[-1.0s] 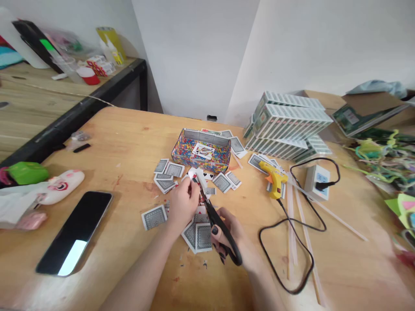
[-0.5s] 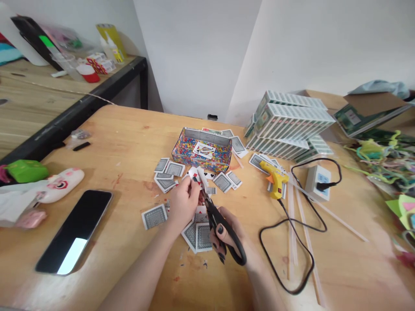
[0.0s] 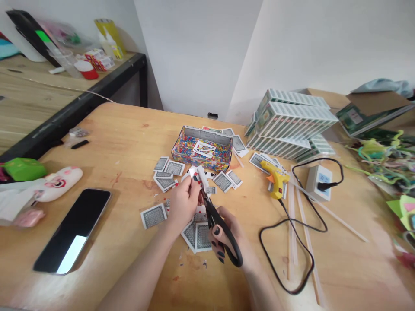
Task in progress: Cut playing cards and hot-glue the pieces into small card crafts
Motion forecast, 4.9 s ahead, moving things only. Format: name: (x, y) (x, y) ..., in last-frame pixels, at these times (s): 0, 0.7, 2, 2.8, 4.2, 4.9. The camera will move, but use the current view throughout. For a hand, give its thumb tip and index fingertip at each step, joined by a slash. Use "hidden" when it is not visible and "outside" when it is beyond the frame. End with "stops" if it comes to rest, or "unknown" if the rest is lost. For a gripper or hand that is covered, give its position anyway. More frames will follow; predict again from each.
black scissors: (215, 220) (214, 219) (214, 223) (212, 222) (211, 223) (225, 203)
left hand: (196, 182)/(196, 194) (195, 181)/(194, 194) (189, 179)/(187, 190) (187, 176)/(187, 186) (193, 181)/(191, 192) (196, 180)/(194, 191)
right hand: (212, 227)/(215, 223) (208, 227)/(215, 221) (203, 232)/(214, 223) (206, 228)/(213, 223) (203, 224)/(211, 223) (229, 214)/(230, 197)

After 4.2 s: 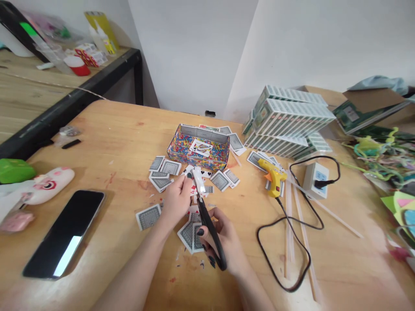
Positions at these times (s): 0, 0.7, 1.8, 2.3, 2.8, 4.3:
black scissors: (207, 225) (222, 203) (232, 220) stops
yellow hot glue gun: (273, 175) (273, 175) (273, 175) (275, 172) (274, 171) (261, 195)
small red-suit card strip: (194, 176) (194, 176) (203, 193) (188, 171) hidden hidden
two of clubs card piece: hidden hidden hidden hidden (187, 185) (200, 178)
left hand: (189, 180)/(188, 192) (193, 180)/(191, 191) (203, 186)/(201, 185) (183, 174)/(185, 185) (189, 190)/(185, 179) (194, 190)/(201, 173)
right hand: (199, 225)/(208, 223) (226, 213)/(228, 196) (208, 206)/(204, 214) (269, 175)/(276, 180) (268, 174)/(277, 177) (250, 200)/(245, 197)

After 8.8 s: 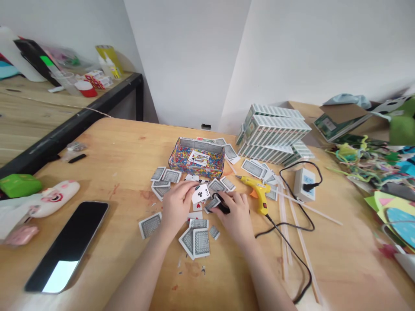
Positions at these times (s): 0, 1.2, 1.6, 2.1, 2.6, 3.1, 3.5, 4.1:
two of clubs card piece: (201, 193) (204, 193) (207, 196) stops
left hand: (192, 189)/(199, 185) (195, 189)/(201, 184) (198, 192)/(206, 187) (200, 194)/(209, 189) stops
right hand: (214, 206)/(216, 194) (234, 200)/(236, 196) (230, 200)/(230, 191) (225, 207)/(229, 195) (233, 199)/(229, 195) (233, 201)/(228, 196) (231, 203)/(231, 198) (230, 203)/(230, 206)

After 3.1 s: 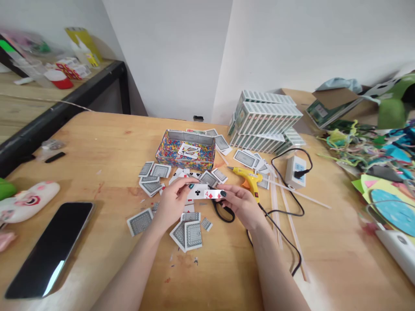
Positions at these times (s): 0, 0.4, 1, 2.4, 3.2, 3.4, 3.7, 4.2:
two of clubs card piece: (198, 192) (199, 193) (199, 192) (203, 196) (205, 197) (204, 198) (201, 202) (201, 205)
left hand: (190, 186)/(198, 183) (192, 188)/(200, 184) (190, 187)/(198, 183) (195, 190)/(204, 187) (195, 193)/(205, 190) (191, 197)/(203, 199) (202, 195)/(205, 190) (203, 197)/(206, 197)
right hand: (223, 193)/(219, 188) (221, 195)/(222, 189) (220, 195)/(221, 198) (218, 193)/(221, 199) (219, 193)/(222, 201) (217, 193)/(220, 201) (213, 196)/(217, 205) (212, 198)/(214, 208)

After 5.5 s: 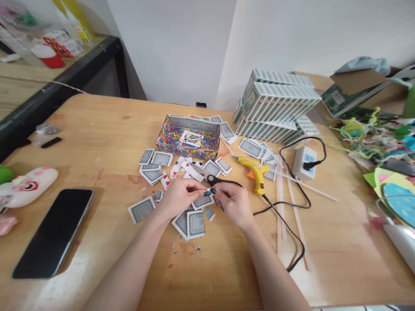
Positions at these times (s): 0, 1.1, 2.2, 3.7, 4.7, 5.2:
small red-suit card strip: (211, 191) (206, 179) (206, 176) (178, 160) hidden hidden
two of clubs card piece: (203, 200) (209, 196) (210, 197) (184, 178) (188, 193) hidden
red hearts card piece: (196, 224) (196, 224) (196, 224) (195, 224) (220, 191) (214, 190)
gray-backed card piece: (181, 224) (181, 224) (181, 224) (181, 224) (165, 222) (171, 231)
left hand: (207, 193)/(208, 193) (208, 188)/(203, 192) (205, 188)/(195, 199) (179, 172)/(171, 183) (189, 185)/(177, 195) (203, 186)/(205, 186)
right hand: (216, 191)/(218, 203) (214, 188)/(212, 194) (214, 186)/(213, 191) (195, 222)/(195, 203) (222, 194)/(214, 177) (213, 194)/(212, 178)

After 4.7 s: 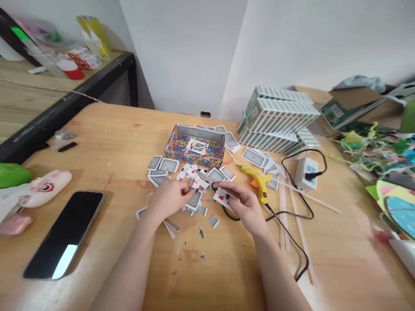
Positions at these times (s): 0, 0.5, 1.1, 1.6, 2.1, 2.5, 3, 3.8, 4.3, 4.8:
red hearts card piece: (225, 198) (219, 197) (216, 194) (217, 195) (218, 195) (212, 198) (209, 199) (209, 198) (212, 194) (211, 196)
gray-backed card piece: (171, 227) (178, 236) (177, 245) (175, 255) (186, 257) stops
left hand: (194, 191)/(183, 200) (209, 193)/(210, 192) (206, 186)/(209, 187) (209, 186)/(210, 188) (210, 184)/(218, 185) (211, 187)/(216, 188) (207, 190)/(210, 197) (209, 191)/(210, 198) (216, 200)/(220, 185) (205, 185)/(210, 187)
right hand: (227, 201)/(220, 184) (218, 201)/(217, 185) (220, 192)/(216, 182) (219, 192)/(215, 189) (220, 196)/(217, 192) (214, 198)/(211, 195) (218, 191)/(216, 196) (216, 194)/(214, 199) (223, 189)/(222, 192) (222, 189)/(219, 194)

